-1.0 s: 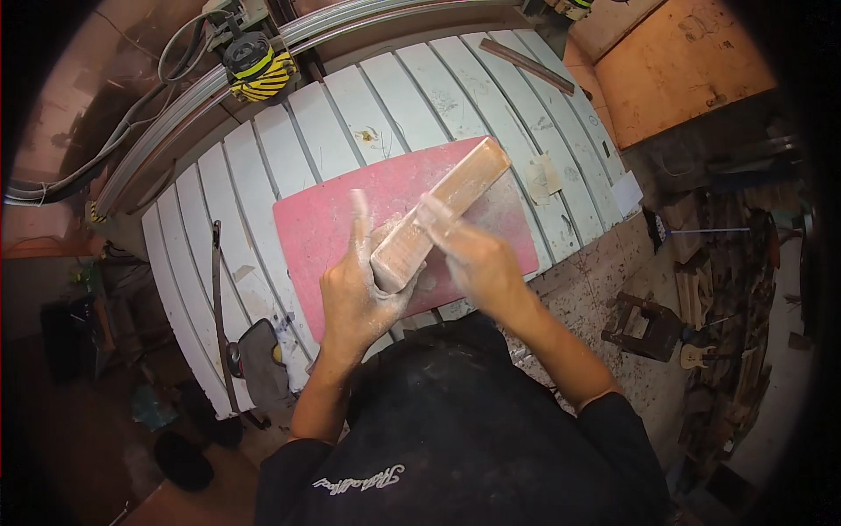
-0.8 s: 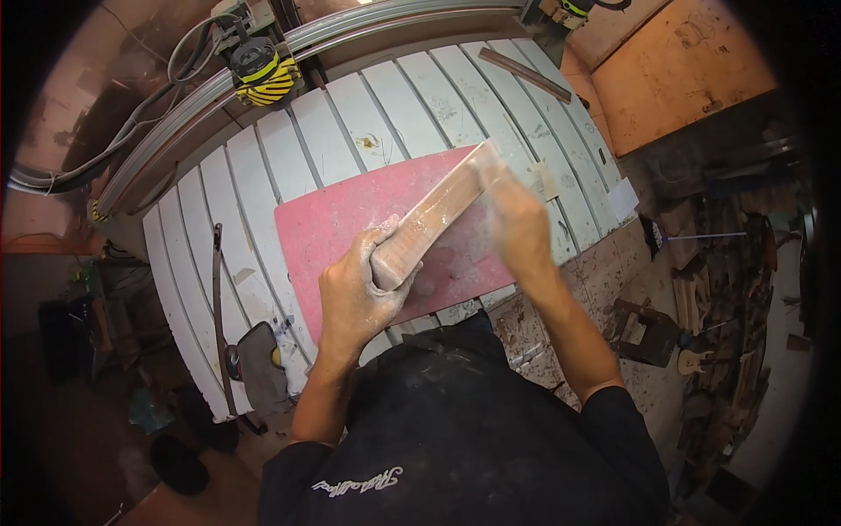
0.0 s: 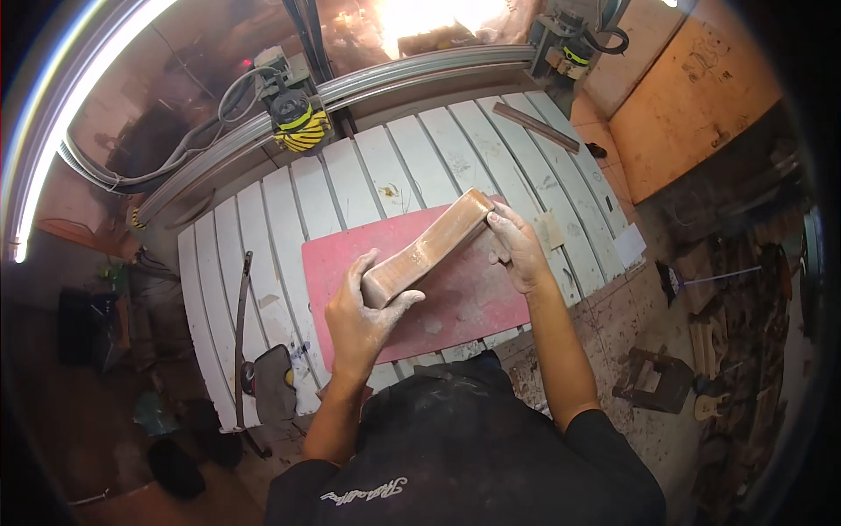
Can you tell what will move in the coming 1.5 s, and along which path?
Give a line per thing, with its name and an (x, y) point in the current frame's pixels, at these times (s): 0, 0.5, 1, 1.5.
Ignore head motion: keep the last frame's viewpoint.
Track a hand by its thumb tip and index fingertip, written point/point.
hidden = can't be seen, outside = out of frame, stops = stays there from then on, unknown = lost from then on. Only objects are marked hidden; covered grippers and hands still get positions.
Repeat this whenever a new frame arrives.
wooden guitar body: (427, 251) (416, 260) (403, 270) (415, 273)
dark red sandpaper piece: hidden (344, 391) (338, 393) (310, 384)
left hand: (415, 292)/(373, 256) (365, 277)/(368, 265) (353, 380)/(319, 395) (324, 398)/(299, 403)
right hand: (487, 221)/(478, 203) (468, 219)/(463, 207) (464, 219)/(456, 213) (471, 226)/(461, 217)

